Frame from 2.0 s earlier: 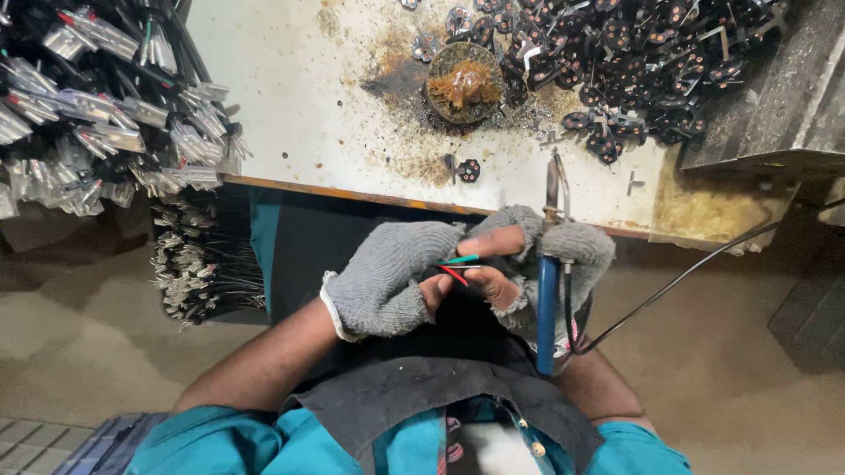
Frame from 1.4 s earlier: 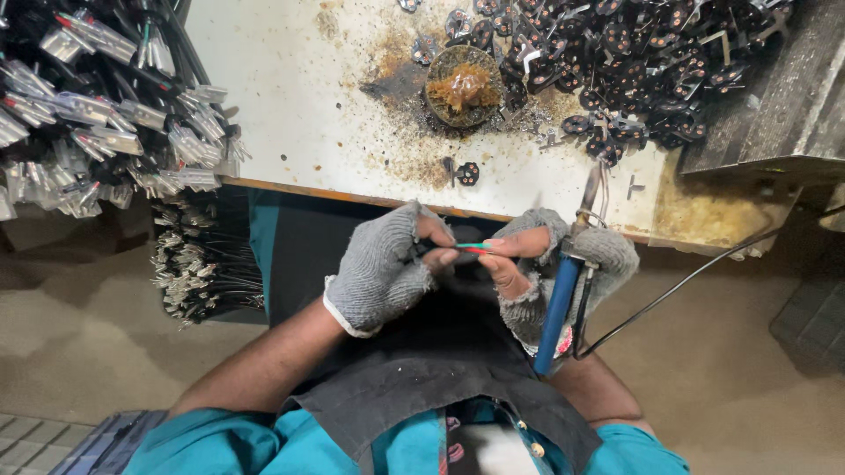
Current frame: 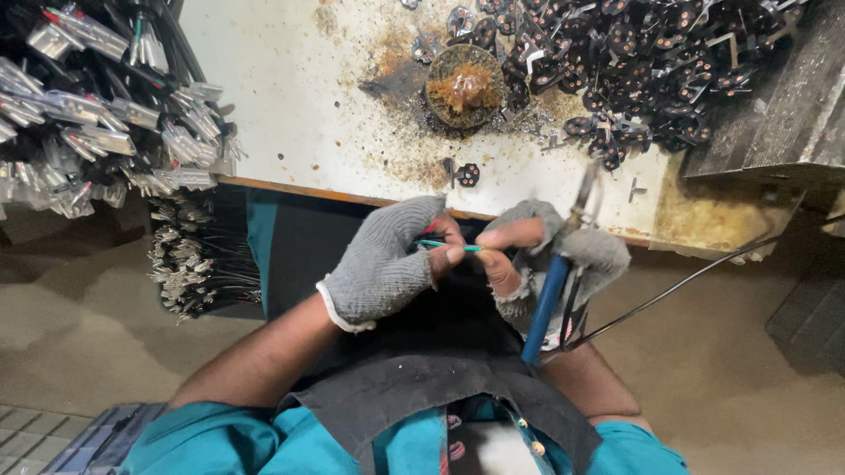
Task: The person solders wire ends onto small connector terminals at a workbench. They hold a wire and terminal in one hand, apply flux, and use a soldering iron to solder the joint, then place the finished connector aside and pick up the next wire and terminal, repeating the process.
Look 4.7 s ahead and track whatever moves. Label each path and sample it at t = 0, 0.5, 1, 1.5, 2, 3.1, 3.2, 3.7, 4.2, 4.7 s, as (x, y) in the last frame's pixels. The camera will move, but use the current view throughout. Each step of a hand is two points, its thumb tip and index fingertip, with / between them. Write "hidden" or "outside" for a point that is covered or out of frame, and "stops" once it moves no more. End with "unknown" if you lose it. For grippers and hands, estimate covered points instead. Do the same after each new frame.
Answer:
blue-handled soldering iron: (560, 264) (557, 258) (549, 258) (532, 214) (516, 222) (512, 290) (509, 294) (518, 282) (513, 293) (512, 285)
black cable with red and green wires: (429, 240) (429, 242) (423, 247) (389, 134) (406, 191) (440, 207) stops
round black connector terminal with metal tab: (466, 174) (466, 174) (466, 174) (465, 182) (459, 185) stops
left hand: (460, 255)/(450, 249) (458, 254)/(453, 242) (448, 233)/(433, 233) (437, 137)/(414, 130) (438, 200)/(425, 188) (449, 228)/(438, 198) (447, 229)/(437, 196) (451, 220)/(442, 192) stops
right hand: (475, 251)/(487, 243) (478, 242)/(485, 240) (472, 233)/(483, 230) (482, 189)/(486, 176) (458, 215)/(482, 178) (490, 277)/(494, 266) (487, 272)/(499, 280) (498, 275)/(495, 257) (493, 282)/(493, 282) (492, 274)/(487, 259)

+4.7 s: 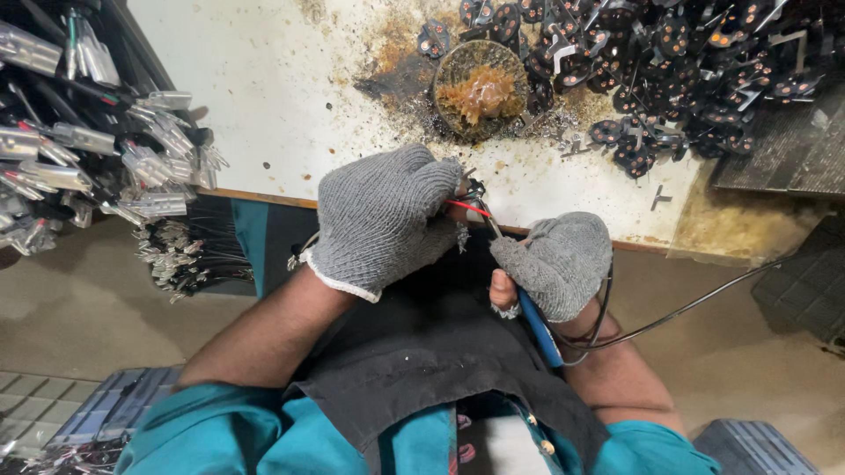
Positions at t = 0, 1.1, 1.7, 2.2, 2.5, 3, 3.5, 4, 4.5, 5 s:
blue-handled soldering iron: (518, 281) (547, 255) (570, 249) (556, 226) (568, 241) (569, 240) (564, 278) (597, 226) (586, 230) (559, 240)
black cable with red and green wires: (445, 201) (448, 200) (442, 196) (452, 214) (454, 220) (448, 222) (443, 241) (387, 109) (381, 129) (459, 250)
round black connector terminal with metal tab: (471, 190) (472, 188) (472, 186) (481, 189) (490, 190) (486, 175) (470, 187) (415, 31) (398, 54) (435, 134)
left hand: (458, 219)/(452, 196) (457, 217)/(450, 194) (460, 214)/(454, 177) (460, 228)/(451, 221) (454, 235)/(449, 223) (454, 245)/(460, 228) (458, 249)/(448, 242) (429, 119)/(407, 111) (429, 170)/(405, 167) (459, 294)/(446, 272)
right hand: (496, 268)/(493, 254) (521, 227)/(526, 207) (548, 261)/(569, 205) (477, 230)/(501, 210) (484, 232)/(494, 226) (489, 236)/(504, 223) (486, 252)/(494, 243) (528, 181)/(573, 181) (509, 191)/(523, 183) (514, 233)/(493, 213)

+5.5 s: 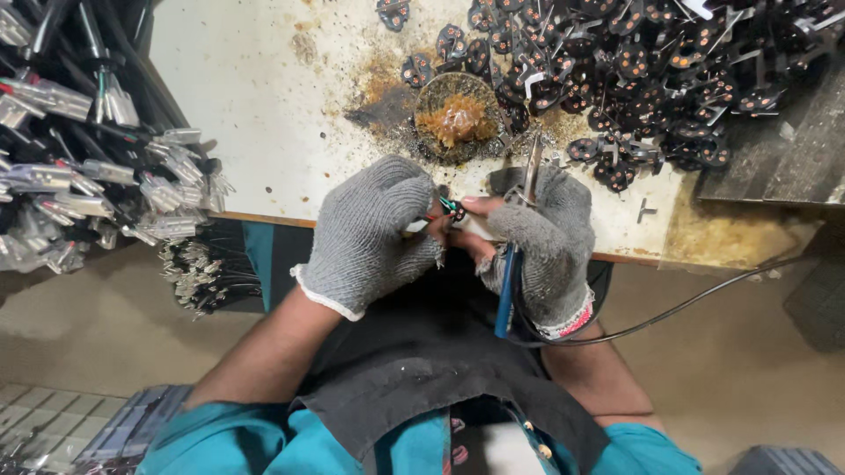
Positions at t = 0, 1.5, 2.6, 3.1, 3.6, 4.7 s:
blue-handled soldering iron: (516, 241) (505, 296) (515, 305) (515, 304) (544, 279) (559, 222)
left hand: (437, 229)/(427, 212) (450, 227)/(441, 210) (450, 226)/(439, 209) (451, 230)/(439, 212) (453, 213)/(441, 204) (454, 211)/(441, 199)
right hand: (469, 225)/(471, 199) (479, 281)/(494, 299) (479, 276)/(496, 305) (480, 272)/(502, 296) (514, 268)/(527, 242) (521, 195)/(525, 194)

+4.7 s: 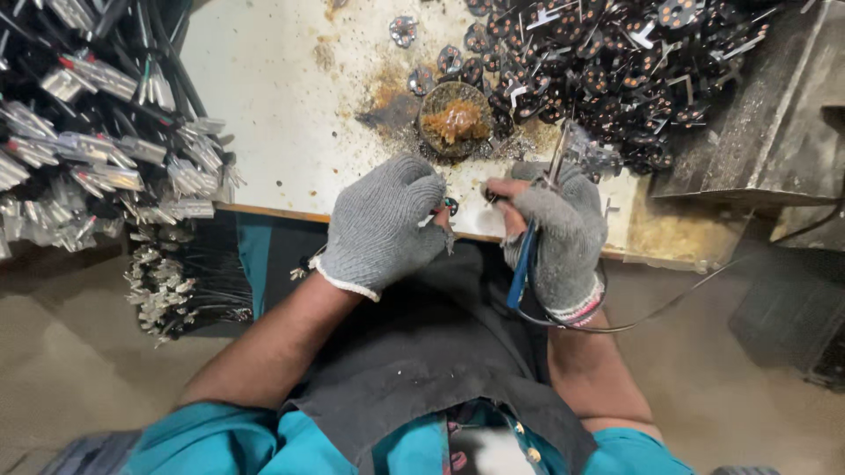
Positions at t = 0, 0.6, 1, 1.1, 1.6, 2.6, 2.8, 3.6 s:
blue-handled soldering iron: (537, 220) (505, 214) (509, 222) (489, 247) (525, 232) (539, 226) (539, 227) (522, 286)
round black connector terminal with metal tab: (491, 194) (477, 194) (481, 186) (467, 197) (473, 192) stops
left hand: (444, 214)/(433, 202) (442, 214)/(434, 202) (440, 213)/(434, 202) (441, 214)/(433, 204) (443, 224)/(433, 208) outside (561, 56)/outside (500, 393)/(547, 395)
right hand: (503, 199)/(508, 196) (481, 207)/(479, 190) (473, 200)/(478, 217) (460, 211)/(461, 223) (463, 223)/(478, 193) (468, 207)/(485, 190) (466, 218)/(486, 196) (481, 288)/(472, 248)

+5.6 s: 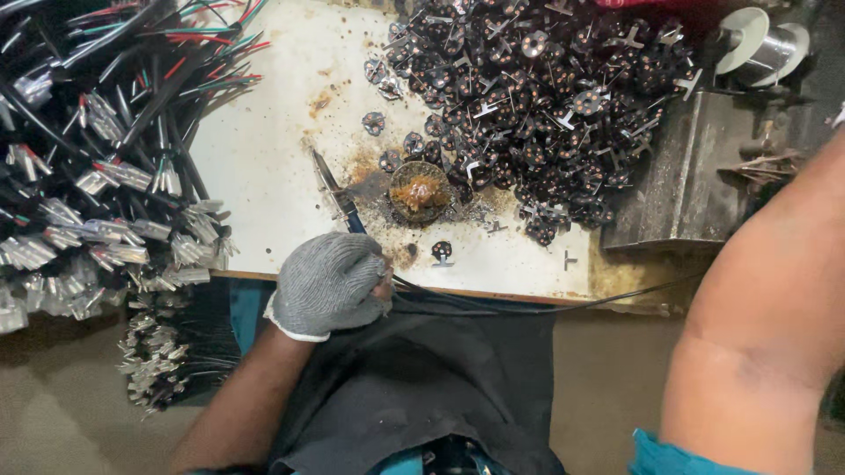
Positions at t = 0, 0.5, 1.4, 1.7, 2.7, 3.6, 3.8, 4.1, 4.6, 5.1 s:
left hand: (381, 280)/(379, 273) (381, 277)/(378, 271) (471, 336)/(467, 325) (474, 342)/(470, 329) (484, 418)/(496, 319) (375, 306)/(358, 191) (389, 352)/(402, 210) (344, 411)/(410, 249) (410, 425)/(472, 318) (407, 445)/(483, 333)

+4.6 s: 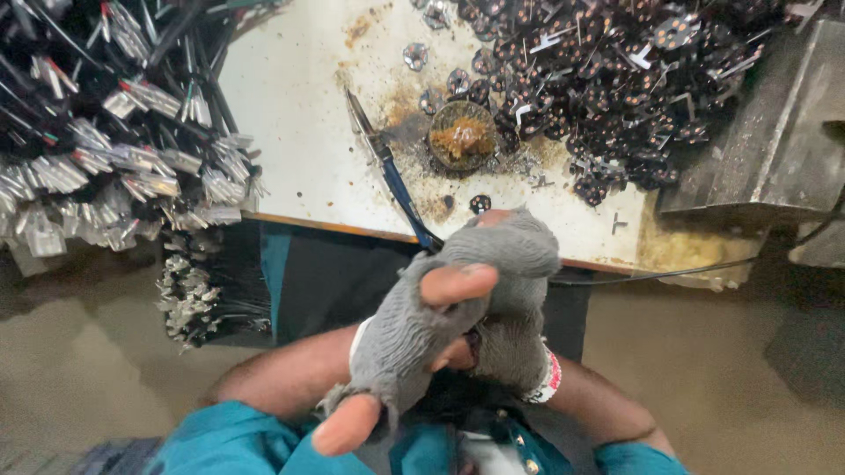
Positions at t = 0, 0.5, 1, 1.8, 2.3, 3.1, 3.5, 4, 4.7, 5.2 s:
blue-handled soldering iron: (388, 168) (388, 168) (388, 168) (386, 172) (513, 307) (642, 229) (618, 230) (588, 271) (569, 252) (526, 262)
round black connector terminal with metal tab: (481, 203) (481, 203) (481, 203) (481, 203) (481, 203) hidden hidden (525, 244) (511, 231) (489, 238)
left hand: (448, 379)/(522, 273) (440, 399)/(527, 291) (269, 336)/(292, 181) (378, 226)/(391, 198) (479, 367)/(519, 356) (321, 155)/(286, 84) (436, 282)/(441, 259) (445, 283)/(445, 258) (382, 279)/(379, 260) (368, 150)/(352, 129)
right hand: (436, 350)/(450, 296) (428, 347)/(468, 259) (414, 361)/(414, 327) (446, 369)/(403, 322) (478, 308)/(483, 276) (589, 187)/(651, 184) (568, 195)/(613, 187) (530, 252)/(554, 235) (514, 241)/(522, 236) (499, 237)/(505, 229)

